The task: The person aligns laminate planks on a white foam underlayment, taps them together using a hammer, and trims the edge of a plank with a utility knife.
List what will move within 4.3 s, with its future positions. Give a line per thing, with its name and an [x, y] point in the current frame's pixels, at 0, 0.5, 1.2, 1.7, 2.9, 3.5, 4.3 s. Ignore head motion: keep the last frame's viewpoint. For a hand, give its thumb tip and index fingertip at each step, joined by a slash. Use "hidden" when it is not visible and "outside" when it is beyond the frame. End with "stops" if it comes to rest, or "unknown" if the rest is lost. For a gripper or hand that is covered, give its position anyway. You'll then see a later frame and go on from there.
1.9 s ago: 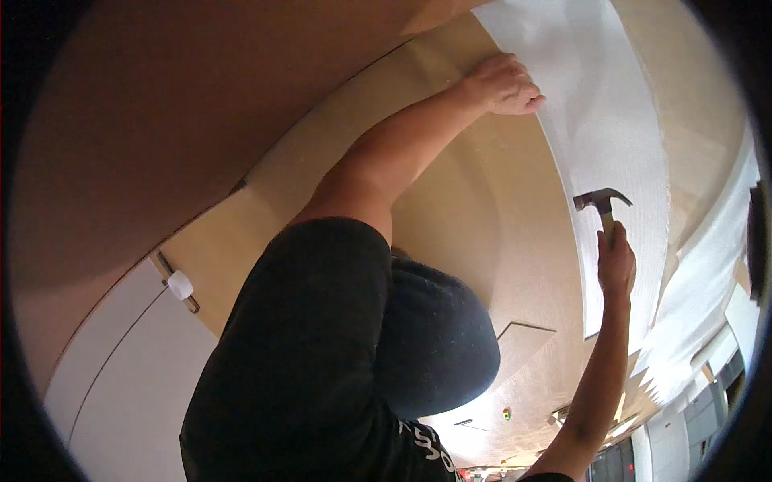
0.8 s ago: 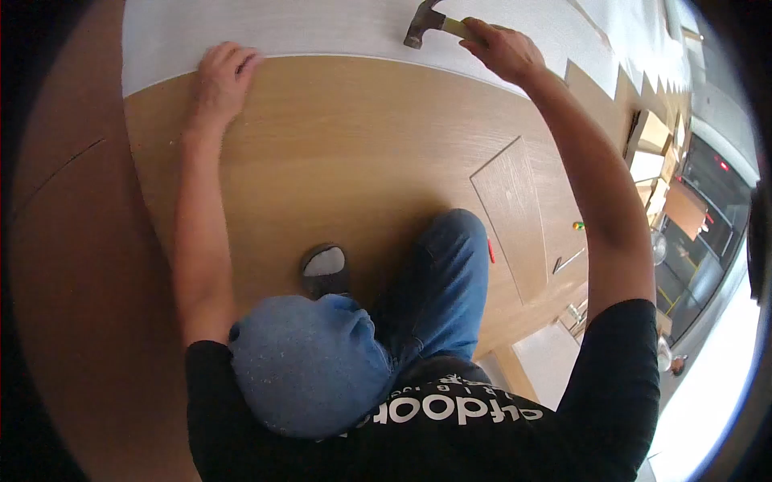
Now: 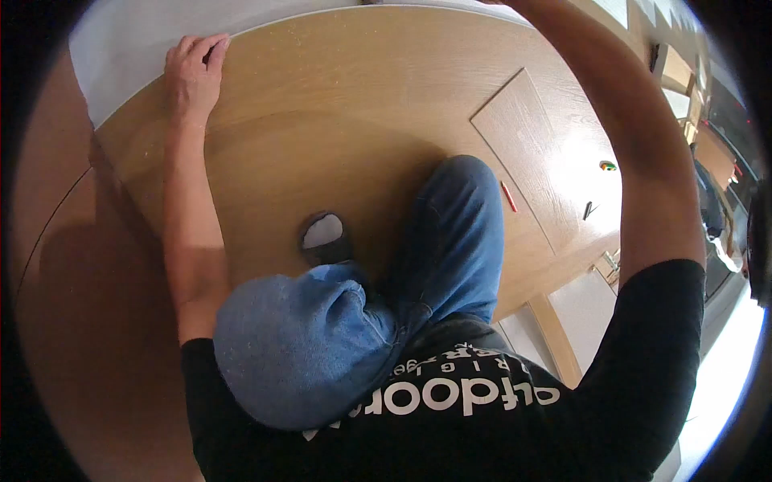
claw hammer with yellowish handle: [372, 2] outside [381, 148] [381, 148] [381, 148] [381, 148] [276, 148]
left hand: [227, 39]/[225, 33] [225, 49]/[224, 39] [168, 70]/[161, 70] [167, 75]/[159, 76] [141, 118]/[118, 110] [181, 147]/[152, 138] [278, 189]/[263, 175]
right hand: outside [430, 15]/outside [341, 75]/[327, 66] [228, 45]/[227, 38] [302, 60]/[311, 18] [325, 69]/[323, 34] [526, 129]/[535, 127]

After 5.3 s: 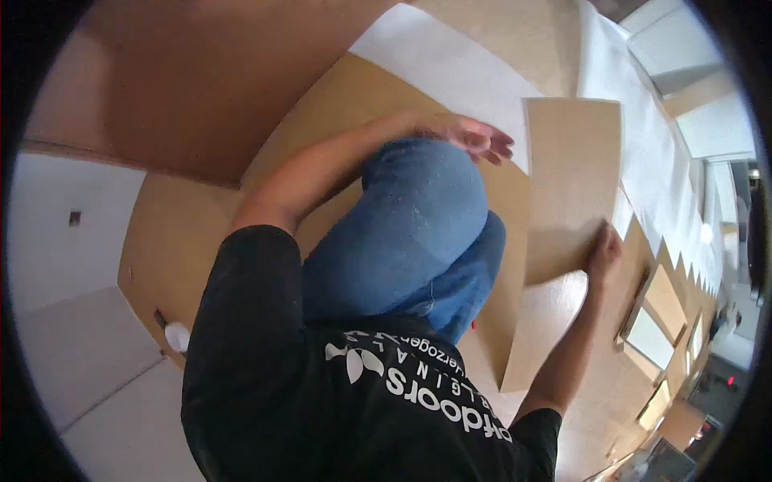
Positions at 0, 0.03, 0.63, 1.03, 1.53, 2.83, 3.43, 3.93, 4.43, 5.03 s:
light oak laminate plank: [562, 235] [548, 231] [548, 196] [533, 164] [487, 149] [482, 160] [477, 165] [468, 167] [460, 153] [465, 144]
left hand: [466, 144]/[472, 155] [481, 160]/[478, 165] [542, 128]/[544, 133] [430, 90]/[420, 107] [456, 82]/[437, 79] [438, 64]/[421, 64] [436, 65]/[418, 64] [428, 68]/[409, 69] [443, 85]/[430, 88] [465, 93]/[454, 100]
right hand: [603, 231]/[591, 244] [592, 221]/[582, 234] [519, 344]/[511, 331] [576, 252]/[572, 239] [522, 190]/[511, 181] [530, 197]/[520, 198] [531, 199]/[519, 199] [530, 197]/[518, 202] [534, 210]/[527, 215] [549, 222]/[540, 230]

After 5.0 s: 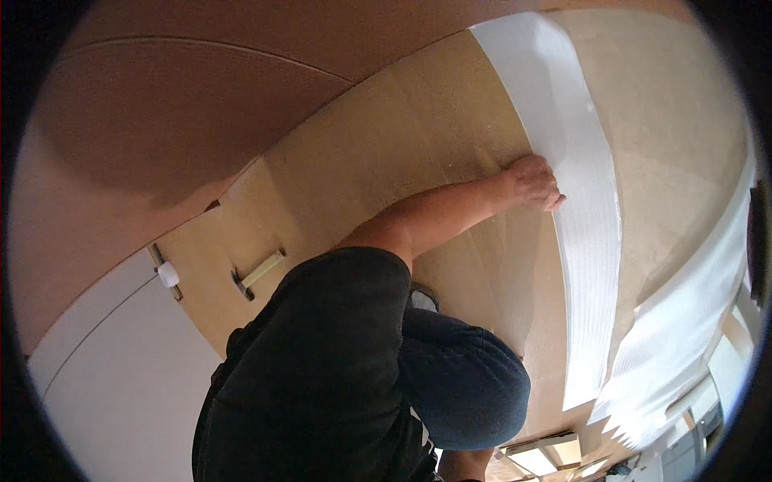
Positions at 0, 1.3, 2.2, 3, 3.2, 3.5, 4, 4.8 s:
claw hammer with yellowish handle: [258, 272] [258, 272] [258, 272] [351, 220] [495, 344] [580, 366] [585, 330] hidden
light oak laminate plank: [513, 235] [520, 271] [524, 213] [524, 213] [524, 213] [513, 235] [504, 235] [505, 228]
left hand: [557, 198]/[536, 195] [527, 235]/[559, 217] [372, 165]/[379, 138] [319, 219]/[318, 198] [456, 299]/[482, 296] [532, 210]/[568, 193] [501, 194]/[555, 183] [508, 186]/[561, 180]
right hand: [519, 360]/[506, 360] [558, 344]/[573, 338] [494, 396]/[505, 396] [447, 312]/[458, 290] [484, 318]/[493, 303] [565, 373]/[575, 371] [597, 352]/[604, 350] [602, 354]/[610, 352]

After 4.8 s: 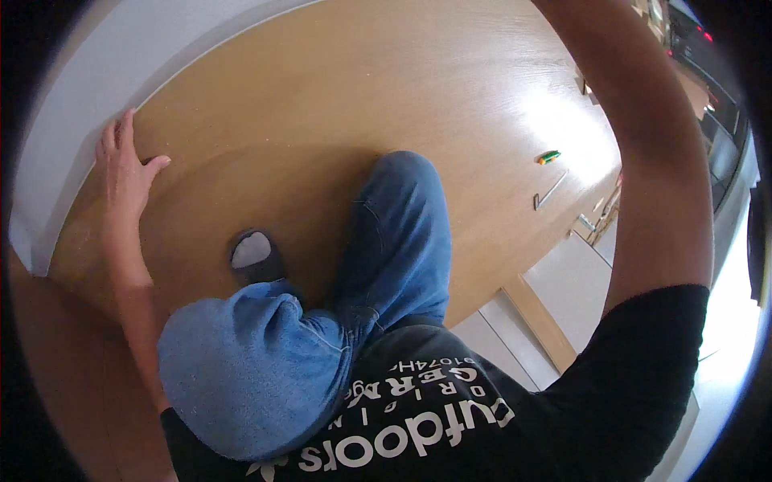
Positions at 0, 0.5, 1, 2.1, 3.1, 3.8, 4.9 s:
light oak laminate plank: [253, 82] [263, 76] [265, 71] [202, 83] [194, 113] [253, 111] [221, 54]
left hand: [155, 152]/[134, 104] [154, 153]/[135, 105] [156, 154]/[138, 104] [83, 179]/[80, 180] [98, 195]/[79, 190] [115, 161]/[92, 146] [162, 323]/[145, 313]
right hand: outside outside outside [138, 108]/[126, 99] [139, 139]/[127, 116] [236, 34]/outside [544, 154]/[543, 154]

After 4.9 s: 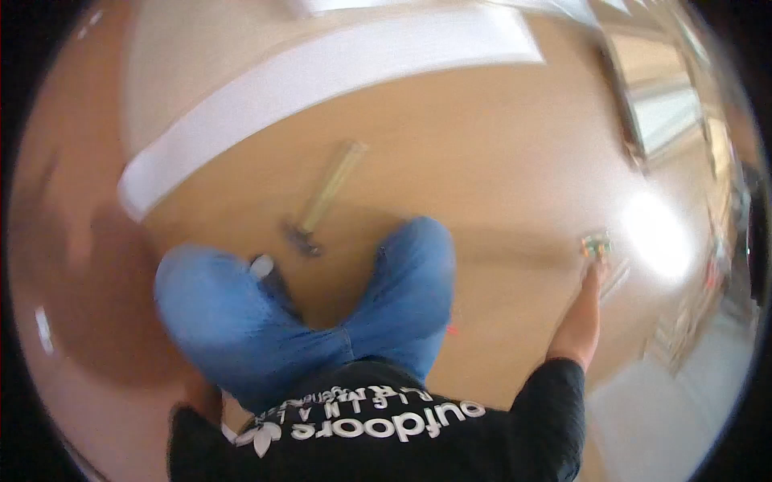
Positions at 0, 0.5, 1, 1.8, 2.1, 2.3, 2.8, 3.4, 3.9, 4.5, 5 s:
light oak laminate plank: [332, 135] [332, 135] [332, 135] [332, 135] [332, 135] [332, 135] [332, 135] [332, 135] [304, 165] [284, 177] [255, 187]
green and yellow utility knife: [595, 245] [581, 241] [336, 188] [356, 154] [235, 137] [148, 185] [167, 181] [193, 175] [208, 169] [213, 162] [152, 178]
left hand: [222, 309]/[214, 298] [272, 352]/[270, 349] [215, 252]/[206, 243] [163, 163]/[151, 161] [172, 197]/[159, 194] [168, 197]/[155, 194] [169, 201]/[164, 197] [178, 195]/[175, 198] [181, 188]/[179, 191] [181, 190]/[178, 193] [184, 195]/[178, 192]
right hand: [590, 252]/[591, 253] [571, 231]/[576, 229] [382, 201]/[386, 191] [384, 171]/[395, 159] [264, 137]/[270, 125] [165, 169]/[160, 167] [150, 185]/[145, 186] [214, 170]/[218, 158] [231, 167]/[240, 163] [233, 157]/[245, 157] [161, 170]/[156, 168]

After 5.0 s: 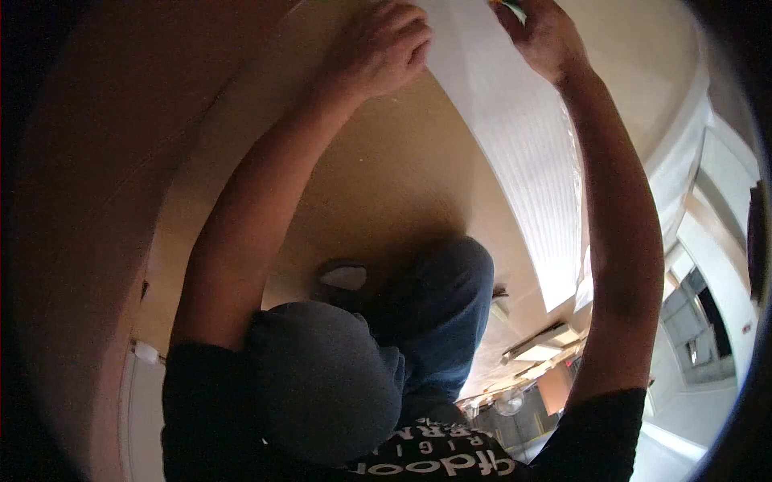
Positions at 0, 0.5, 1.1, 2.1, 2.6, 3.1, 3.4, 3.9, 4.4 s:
green and yellow utility knife: [507, 4] [475, 276] [507, 260] [559, 268] outside outside outside outside hidden
left hand: [423, 48]/[427, 31] [414, 44]/[412, 39] [285, 174]/[284, 146] [329, 143]/[324, 107] [413, 13]/outside [415, 15]/outside [393, 3]/outside outside outside
right hand: [502, 12]/outside [473, 276]/[480, 271] [497, 263]/[501, 261] [555, 276]/[563, 263] outside outside outside outside outside

